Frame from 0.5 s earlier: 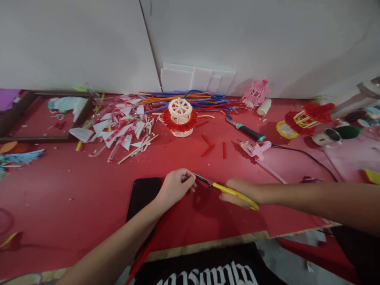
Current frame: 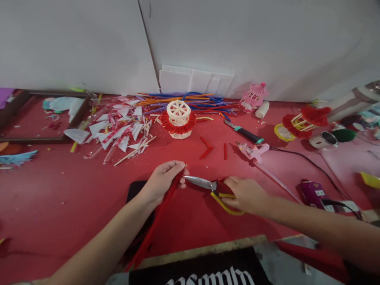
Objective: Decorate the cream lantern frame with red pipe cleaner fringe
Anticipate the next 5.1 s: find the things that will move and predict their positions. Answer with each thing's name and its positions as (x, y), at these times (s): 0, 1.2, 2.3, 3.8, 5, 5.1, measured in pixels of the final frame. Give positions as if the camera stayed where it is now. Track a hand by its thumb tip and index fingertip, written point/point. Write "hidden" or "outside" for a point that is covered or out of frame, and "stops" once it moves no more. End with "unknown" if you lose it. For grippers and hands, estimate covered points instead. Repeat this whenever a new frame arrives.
yellow-handled scissors: (216, 190) (212, 197) stops
bundle of long red pipe cleaners: (159, 215) (158, 206) (159, 205) (166, 220) stops
bunch of short red pipe cleaner pieces: (210, 150) hidden (200, 152) (204, 150) (199, 160) (199, 160)
left hand: (188, 165)/(185, 171) (185, 158)/(181, 160) (183, 156)/(177, 159) (193, 171)/(191, 167) (197, 175)/(183, 169) (197, 173)/(182, 168)
right hand: (223, 198)/(225, 188) (204, 155)/(198, 156) (199, 152)/(199, 153) (198, 138)/(199, 147) (199, 149)/(198, 156) (198, 150)/(197, 158)

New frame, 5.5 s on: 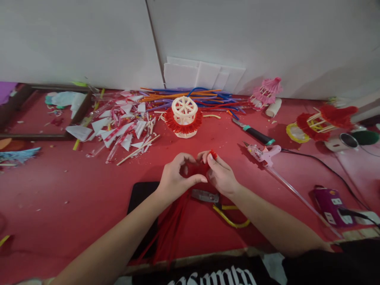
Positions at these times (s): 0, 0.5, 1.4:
left hand: (208, 177)/(193, 164) (208, 175)/(192, 170) (208, 174)/(199, 176)
right hand: (209, 154)/(205, 164) (198, 166)/(197, 162) (216, 162)/(203, 145)

